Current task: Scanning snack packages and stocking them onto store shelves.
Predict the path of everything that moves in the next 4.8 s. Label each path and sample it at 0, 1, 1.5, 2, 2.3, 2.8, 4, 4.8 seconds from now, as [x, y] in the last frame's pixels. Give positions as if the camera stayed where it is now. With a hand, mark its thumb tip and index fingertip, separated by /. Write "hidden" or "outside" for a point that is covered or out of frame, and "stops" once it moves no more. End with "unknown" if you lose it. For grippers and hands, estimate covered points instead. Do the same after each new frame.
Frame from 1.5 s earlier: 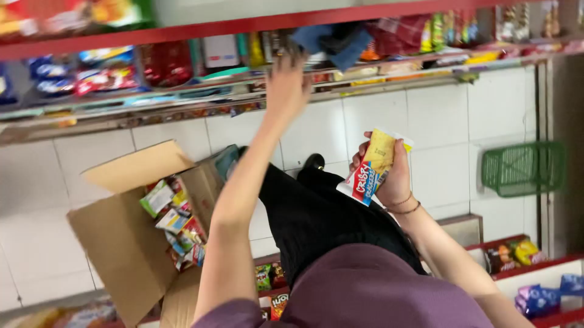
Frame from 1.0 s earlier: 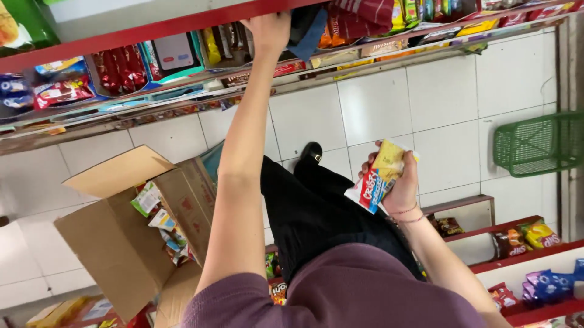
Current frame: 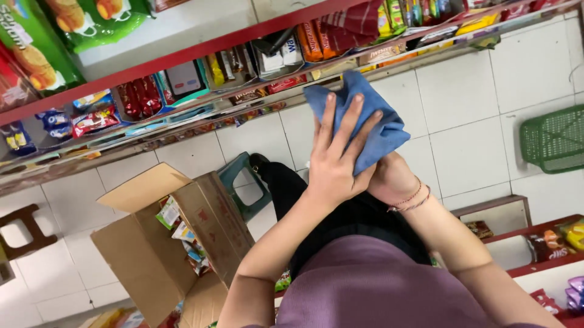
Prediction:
Crispy Crackers packet: [389, 132] [416, 119] [434, 123] [384, 105] [373, 119] [415, 105] [465, 117] hidden
blue cloth: [363, 118] [318, 159] [324, 156] [357, 151] [340, 141] [384, 137] [302, 62] [302, 62]
red checked cloth: [350, 26] [350, 26] [350, 26] [350, 26] [350, 26] [350, 26] [332, 52] [492, 105]
left hand: [376, 155]/[379, 116] [331, 199]/[325, 165] [324, 186]/[323, 153] [364, 175]/[363, 153] [352, 171]/[351, 145] [378, 168]/[395, 144] [337, 36]/[330, 23] [481, 147]/[492, 98]
right hand: [374, 137]/[350, 124] [464, 113]/[413, 86] [518, 101]/[468, 52] [417, 103]/[385, 71] [384, 116]/[360, 93] [447, 94]/[403, 73] [503, 96]/[474, 85] [509, 104]/[457, 90]

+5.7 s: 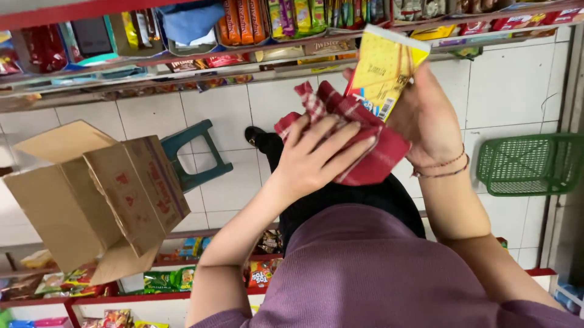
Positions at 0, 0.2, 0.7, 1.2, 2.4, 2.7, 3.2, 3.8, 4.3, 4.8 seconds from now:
Crispy Crackers packet: [383, 73] [358, 74] [367, 69] [426, 78] [417, 117] [419, 124] [415, 131] [398, 118] [418, 114] [458, 129]
red checked cloth: [351, 137] [339, 130] [343, 131] [371, 136] [369, 49] [369, 49] [375, 51] [391, 62] stops
black barcode scanner: hidden hidden hidden hidden hidden hidden hidden hidden [319, 121] [336, 181]
left hand: [352, 155]/[364, 131] [355, 156]/[342, 112] [363, 158]/[347, 115] [369, 165]/[384, 133] [254, 67]/[250, 50] [312, 49]/[311, 37] [329, 48]/[325, 37] [260, 52]/[256, 47] [304, 168]/[317, 137] [321, 200]/[338, 165]
right hand: [430, 64]/[382, 46] [387, 90]/[364, 91] [400, 79]/[359, 61] [468, 80]/[422, 53] [431, 107]/[403, 91] [457, 121]/[409, 110] [441, 139]/[404, 112] [418, 146]/[402, 91] [420, 130]/[419, 104] [488, 141]/[433, 101]

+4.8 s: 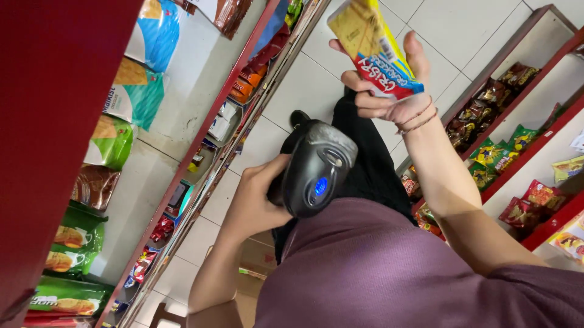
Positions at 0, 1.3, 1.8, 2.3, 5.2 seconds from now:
Crispy Crackers packet: [376, 50] [361, 34] [365, 16] [366, 1] hidden
black barcode scanner: [316, 169] [338, 132] [299, 117] hidden [252, 266]
left hand: [302, 199]/[297, 161] [332, 174]/[315, 134] [308, 153]/[286, 122] [237, 107]/[220, 104] [327, 73]/[313, 56]
right hand: [410, 38]/[336, 45] [396, 14]/[344, 35] [384, 20]/[353, 12] [374, 5]/outside unknown

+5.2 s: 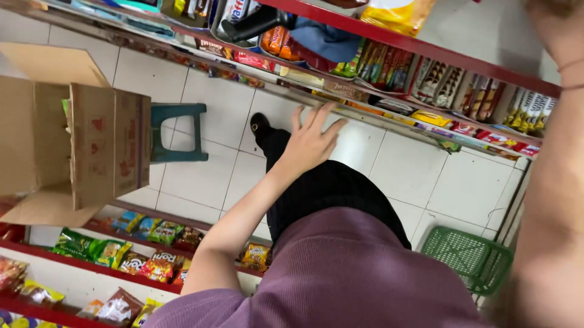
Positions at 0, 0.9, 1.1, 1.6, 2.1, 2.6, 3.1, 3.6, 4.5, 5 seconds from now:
white and blue snack packet: hidden hidden [167, 153] [167, 153] [167, 153] [152, 148] [154, 125] [145, 114] [138, 141] [150, 198]
red and yellow Better packet: hidden hidden hidden hidden [131, 133] [131, 133] [131, 133] [136, 134] [143, 134] [150, 167]
left hand: [336, 137]/[347, 120] [165, 186]/[146, 171] [158, 202]/[152, 195] [184, 173]/[167, 167] [190, 166]/[178, 157] [149, 143]/[160, 160] [150, 132]/[165, 143] [141, 118]/[143, 125] [136, 150]/[134, 150] [149, 203]/[135, 209]

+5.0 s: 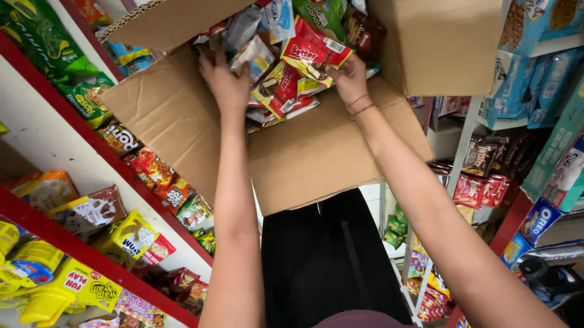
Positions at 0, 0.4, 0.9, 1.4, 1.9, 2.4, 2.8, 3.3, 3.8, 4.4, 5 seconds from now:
black barcode scanner: [549, 278] [549, 278] [549, 278] [549, 278] [549, 278] [549, 278] [549, 278] [489, 269] outside outside [515, 292]
green Sari Gandum biscuit pack: [321, 16] [321, 16] [306, 36] [306, 78] outside outside outside outside outside outside outside
red and yellow Better packet: [315, 53] [276, 81] [262, 88] [271, 94] stops
left hand: [247, 63]/[227, 40] [278, 89]/[271, 70] [257, 95]/[243, 70] [279, 108]/[278, 71] outside outside outside outside outside outside [507, 304]/[543, 305]
right hand: [324, 66]/[328, 51] [314, 71]/[306, 48] [296, 58]/[309, 46] [306, 89]/[305, 86] outside outside outside outside outside outside outside

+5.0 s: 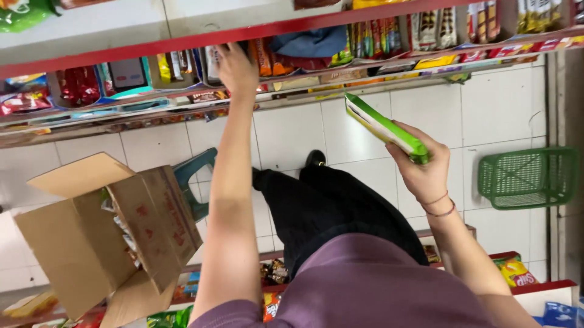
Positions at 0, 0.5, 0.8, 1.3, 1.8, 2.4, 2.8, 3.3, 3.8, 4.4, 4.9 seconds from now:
black barcode scanner: [243, 48] [234, 63] [234, 63] [234, 63] hidden hidden hidden hidden hidden hidden hidden
green Sari Gandum biscuit pack: [386, 128] [326, 136] [255, 166] [209, 124] [55, 32] [58, 32] [65, 33] [93, 21] hidden hidden hidden
left hand: [250, 58]/[224, 38] [284, 99]/[289, 88] [256, 156]/[233, 120] [185, 178]/[145, 139] outside outside outside [81, 205]/[66, 198] [156, 270]/[145, 271] [210, 221]/[195, 224] [215, 228]/[215, 226]
right hand: [389, 145]/[394, 124] [347, 158]/[332, 156] [302, 199]/[280, 177] [217, 133]/[216, 115] [53, 31]/outside [59, 25]/[49, 4] [70, 25]/[55, 0] [102, 33]/outside [141, 150]/[108, 130] [154, 233]/[143, 233] [199, 196]/[188, 202]

